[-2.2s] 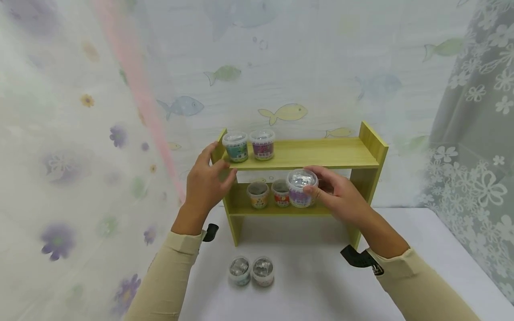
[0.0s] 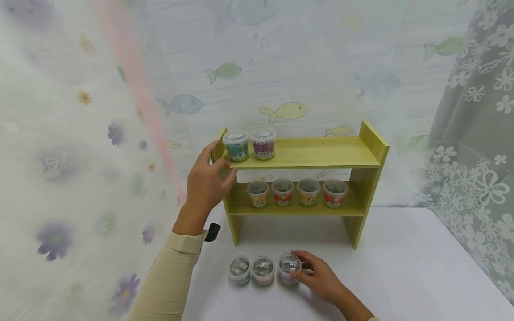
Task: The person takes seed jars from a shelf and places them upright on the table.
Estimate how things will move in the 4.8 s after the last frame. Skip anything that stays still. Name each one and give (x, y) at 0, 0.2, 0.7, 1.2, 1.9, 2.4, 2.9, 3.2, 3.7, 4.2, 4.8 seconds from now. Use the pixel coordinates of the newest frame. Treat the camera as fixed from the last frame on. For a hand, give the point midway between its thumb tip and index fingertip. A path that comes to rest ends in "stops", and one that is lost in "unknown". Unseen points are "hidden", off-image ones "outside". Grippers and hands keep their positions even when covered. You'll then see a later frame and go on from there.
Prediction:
right hand: (289, 261) (288, 262) (288, 264) (287, 266) (286, 253) (283, 231) (278, 213) (274, 197) (277, 167) (272, 134) (267, 129)

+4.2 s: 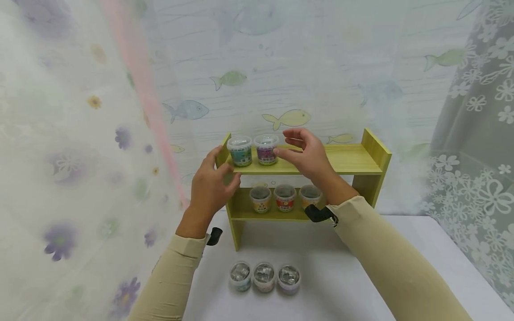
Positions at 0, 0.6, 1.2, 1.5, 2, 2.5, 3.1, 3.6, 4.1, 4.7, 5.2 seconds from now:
seed jar with purple label: (267, 149) (267, 149) (267, 154) (267, 154) (270, 154) (271, 152) (272, 153) (275, 156) (279, 159) (285, 162) (289, 162)
right hand: (277, 142) (272, 137) (267, 147) (266, 148) (268, 150) (266, 145) (267, 146) (271, 150) (275, 153) (281, 155) (285, 155)

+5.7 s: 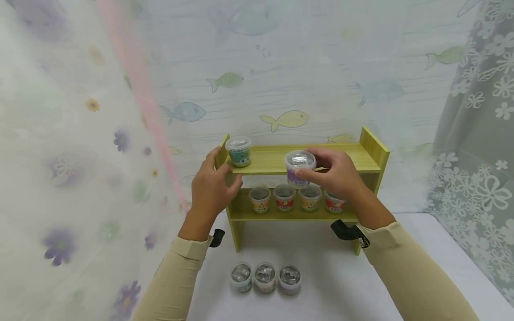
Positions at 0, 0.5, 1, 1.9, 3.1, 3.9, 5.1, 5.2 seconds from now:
seed jar with purple label: hidden (319, 198) (326, 215) (326, 256) (325, 285) stops

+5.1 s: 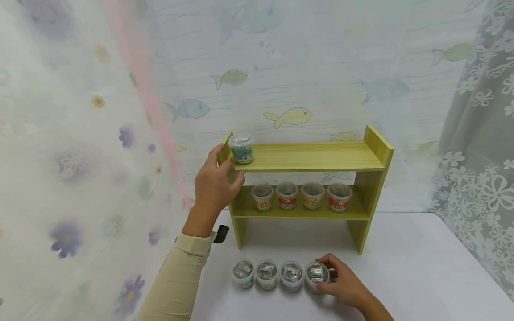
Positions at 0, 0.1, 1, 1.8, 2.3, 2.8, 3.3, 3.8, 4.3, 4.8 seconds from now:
right hand: (312, 274) (312, 274) (312, 245) (294, 212) (277, 191) (265, 163) (254, 147) (246, 146) (249, 146) (252, 142)

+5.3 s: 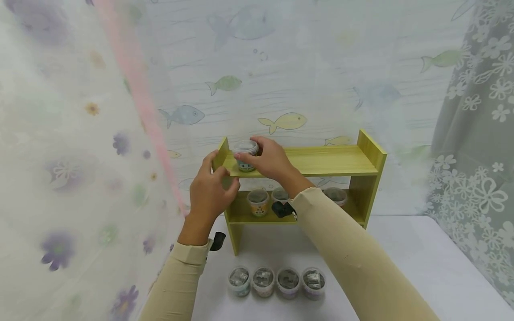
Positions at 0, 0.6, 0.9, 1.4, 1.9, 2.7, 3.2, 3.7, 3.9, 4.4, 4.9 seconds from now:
seed jar with teal label: (247, 157) (252, 158) (257, 159) (266, 160) (275, 162) (291, 165) (303, 167) (313, 181) (320, 191) (332, 219) (337, 239)
right hand: (242, 146) (248, 149) (252, 150) (261, 152) (269, 156) (286, 159) (297, 161) (308, 175) (315, 184) (327, 214) (332, 235)

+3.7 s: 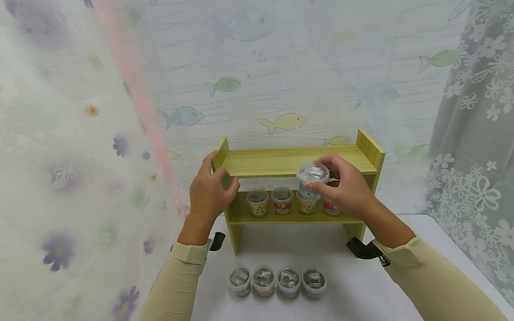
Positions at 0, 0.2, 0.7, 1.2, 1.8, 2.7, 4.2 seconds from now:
seed jar with teal label: (312, 181) (319, 190) (331, 218) (336, 238) (342, 262) (339, 277) (337, 278)
right hand: (307, 174) (314, 184) (326, 214) (332, 234) (336, 257) (334, 273) (332, 268)

